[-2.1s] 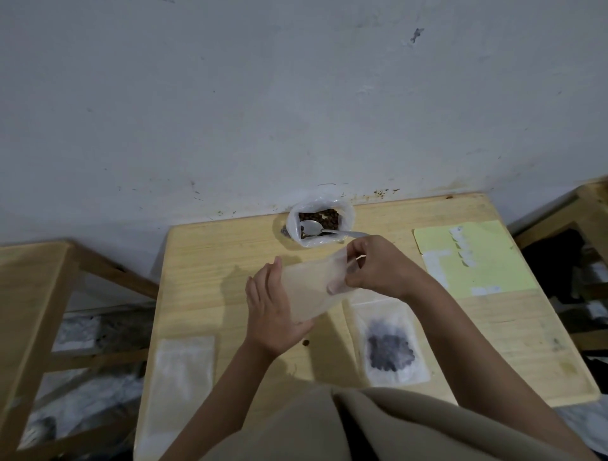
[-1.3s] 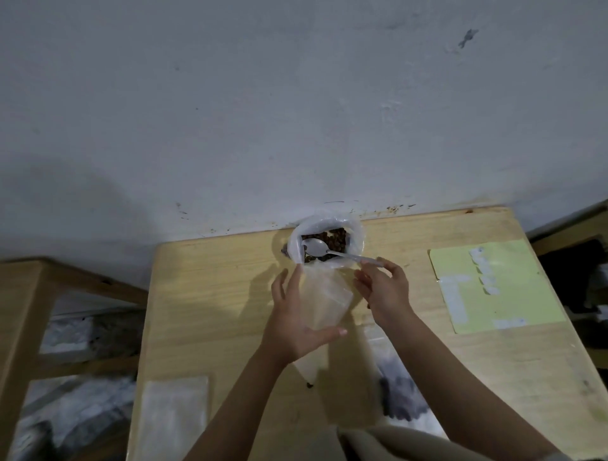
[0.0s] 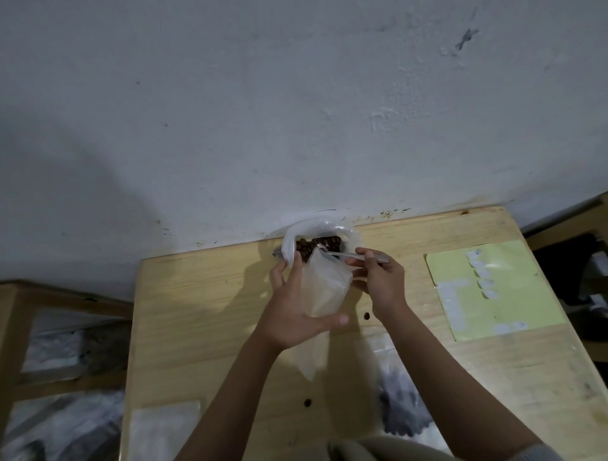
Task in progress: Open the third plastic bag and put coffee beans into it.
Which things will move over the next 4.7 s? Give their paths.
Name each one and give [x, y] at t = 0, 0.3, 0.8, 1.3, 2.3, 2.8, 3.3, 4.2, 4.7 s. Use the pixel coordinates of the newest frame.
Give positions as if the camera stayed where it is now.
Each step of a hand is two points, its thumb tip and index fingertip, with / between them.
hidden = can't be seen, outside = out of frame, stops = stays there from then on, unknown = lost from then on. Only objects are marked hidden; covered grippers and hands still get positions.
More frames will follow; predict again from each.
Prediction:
translucent zip bag: [318, 299] [315, 305] [310, 312] [311, 312] [305, 313] [304, 311] [306, 300] [300, 307] [304, 311]
metal spoon: [350, 255] [362, 259] [386, 279] [352, 259] [367, 264] [362, 267] [344, 255] [365, 280] [345, 265]
left hand: [349, 319]/[296, 247] [341, 331]/[301, 260] [338, 337]/[296, 266] [339, 336]/[298, 265] [331, 340]/[287, 269] [333, 329]/[282, 266] [333, 324]/[286, 260] [326, 333]/[278, 267] [334, 329]/[274, 264]
right hand: [368, 253]/[356, 252] [386, 256]/[372, 256] [418, 273]/[403, 276] [372, 262]/[362, 256] [396, 264]/[382, 262] [390, 265]/[377, 263] [360, 261]/[351, 253] [390, 278]/[377, 276] [363, 262]/[360, 259]

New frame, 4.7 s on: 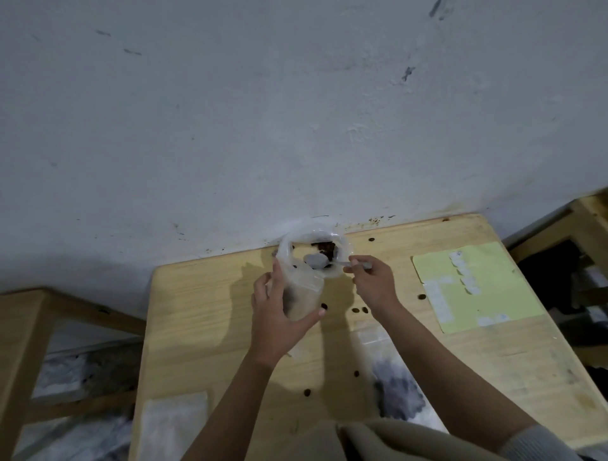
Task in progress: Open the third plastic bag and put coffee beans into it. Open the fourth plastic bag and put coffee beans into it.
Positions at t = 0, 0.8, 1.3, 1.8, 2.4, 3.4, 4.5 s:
translucent zip bag: [301, 297] [328, 334] [379, 401] [412, 437] [426, 422] [395, 385] [392, 397]
translucent zip bag: [172, 432] [172, 432] [172, 432] [172, 432] [172, 432] [172, 432] [199, 433]
metal spoon: [338, 263] [329, 266] [324, 268] stops
left hand: [328, 312]/[275, 256] [335, 325]/[289, 276] [329, 330]/[331, 340] [372, 346]/[374, 350] [390, 342]/[393, 341] [379, 368]/[349, 323] outside/[151, 435]
right hand: [353, 259]/[351, 258] [346, 296]/[348, 297] [386, 326]/[386, 333] [400, 350]/[399, 355] [407, 349]/[405, 350] [395, 357]/[403, 351] [195, 438]/[207, 425]

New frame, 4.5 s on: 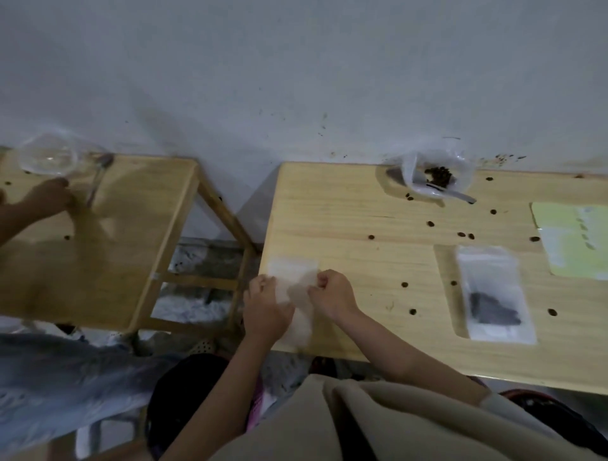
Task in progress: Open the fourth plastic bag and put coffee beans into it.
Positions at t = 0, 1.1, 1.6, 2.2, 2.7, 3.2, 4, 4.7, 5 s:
translucent zip bag: [293, 301] [399, 236] [462, 216] [468, 253] [476, 228] [467, 200] [442, 197] [436, 196] [443, 185]
metal spoon: [447, 192] [447, 192] [447, 192] [447, 192] [447, 192] [447, 192] [447, 192] [446, 178] [452, 168]
left hand: [290, 302]/[272, 278] [383, 217]/[384, 209] [452, 210]/[449, 205] [459, 220]/[464, 214] [455, 226]/[465, 220] [504, 239]/[461, 166] [453, 232]/[409, 175] [459, 218]/[423, 165] [464, 210]/[432, 152]
right hand: [311, 286]/[317, 283] [419, 222]/[421, 231] [461, 223]/[466, 227] [475, 228]/[492, 227] [490, 208]/[488, 203] [469, 207]/[478, 195] [453, 187]/[459, 181] [456, 185]/[467, 182] [473, 166]/[466, 168]

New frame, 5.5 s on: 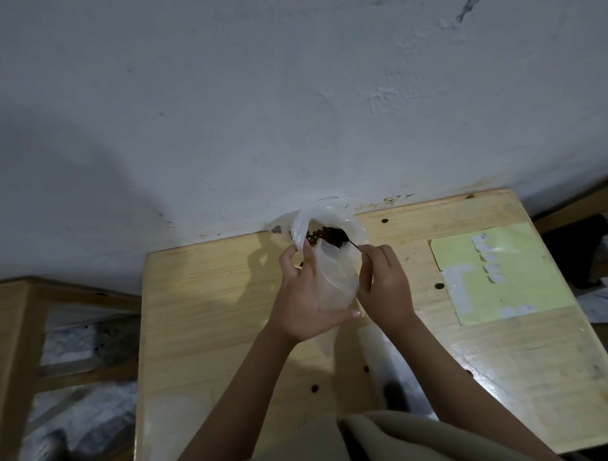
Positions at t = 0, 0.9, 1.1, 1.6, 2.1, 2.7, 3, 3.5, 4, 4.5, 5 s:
translucent zip bag: [332, 285] [313, 293] [312, 294] [310, 300] [310, 300] [329, 295] [318, 298] [309, 302] [313, 300] [317, 300] [308, 307]
metal spoon: [351, 243] [363, 248] [373, 251] [375, 259] [369, 253] [349, 254] [347, 253] [377, 252] [355, 243] [333, 253] [359, 249]
left hand: [363, 313]/[306, 231] [344, 319]/[293, 245] [339, 320]/[287, 248] [336, 323]/[285, 250] [337, 322]/[287, 253] [357, 325]/[309, 246] [344, 324]/[296, 247] [335, 321]/[283, 254] [342, 321]/[287, 253] [343, 325]/[293, 251] [333, 331]/[282, 260]
right hand: [369, 256]/[362, 247] [393, 247]/[381, 245] [406, 246]/[392, 246] [413, 252]/[398, 253] [405, 249]/[392, 248] [371, 256]/[362, 253] [371, 255]/[360, 253] [413, 249]/[399, 249] [379, 245]/[369, 240] [357, 253]/[345, 251] [388, 249]/[375, 248]

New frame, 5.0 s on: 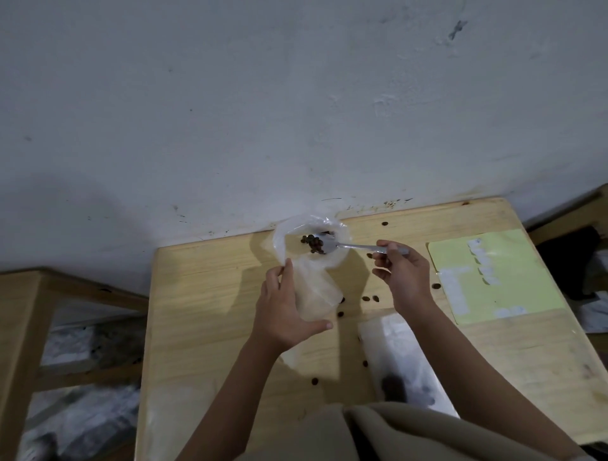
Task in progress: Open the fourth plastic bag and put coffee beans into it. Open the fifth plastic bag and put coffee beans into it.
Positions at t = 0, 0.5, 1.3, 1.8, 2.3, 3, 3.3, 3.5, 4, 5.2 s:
translucent zip bag: [312, 299] [313, 298] [326, 317] [401, 374] [436, 425] [479, 447] [471, 427] [436, 408] [409, 379] [400, 388]
translucent zip bag: [177, 422] [177, 422] [177, 422] [177, 422] [177, 422] [177, 422] [177, 422] [177, 422] [177, 422] [211, 415]
metal spoon: [361, 247] [372, 260] [328, 253] stops
left hand: [335, 323]/[288, 254] [340, 319]/[290, 256] [364, 329]/[282, 260] [351, 329]/[353, 326] [377, 345]/[382, 357] [451, 384]/[452, 387] [447, 378]/[448, 380] [402, 350]/[406, 351] [394, 360]/[363, 320] [163, 437]/[151, 413]
right hand: [389, 246]/[376, 245] [407, 257]/[393, 255] [362, 292]/[360, 293] [424, 313]/[425, 324] [453, 345]/[461, 369] [473, 391]/[473, 387] [469, 391]/[474, 392] [441, 382]/[445, 362] [422, 364]/[434, 344] [199, 398]/[208, 389]

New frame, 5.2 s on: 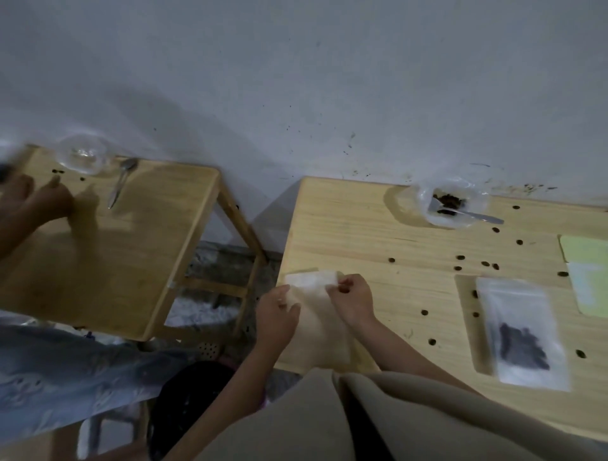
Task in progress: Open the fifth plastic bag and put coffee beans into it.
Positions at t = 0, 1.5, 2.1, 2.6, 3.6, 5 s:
translucent zip bag: [317, 317] [482, 265] [475, 258] [488, 241] [472, 254] [496, 260]
left hand: [297, 305]/[288, 287] [532, 292]/[509, 232] [518, 301]/[481, 204] [522, 271]/[473, 214] [480, 255]/[474, 243] [496, 261]/[504, 254]
right hand: [330, 287]/[337, 284] [497, 260]/[515, 260] [513, 251]/[515, 246] [528, 230]/[524, 228] [485, 242]/[494, 241] [514, 252]/[502, 244]

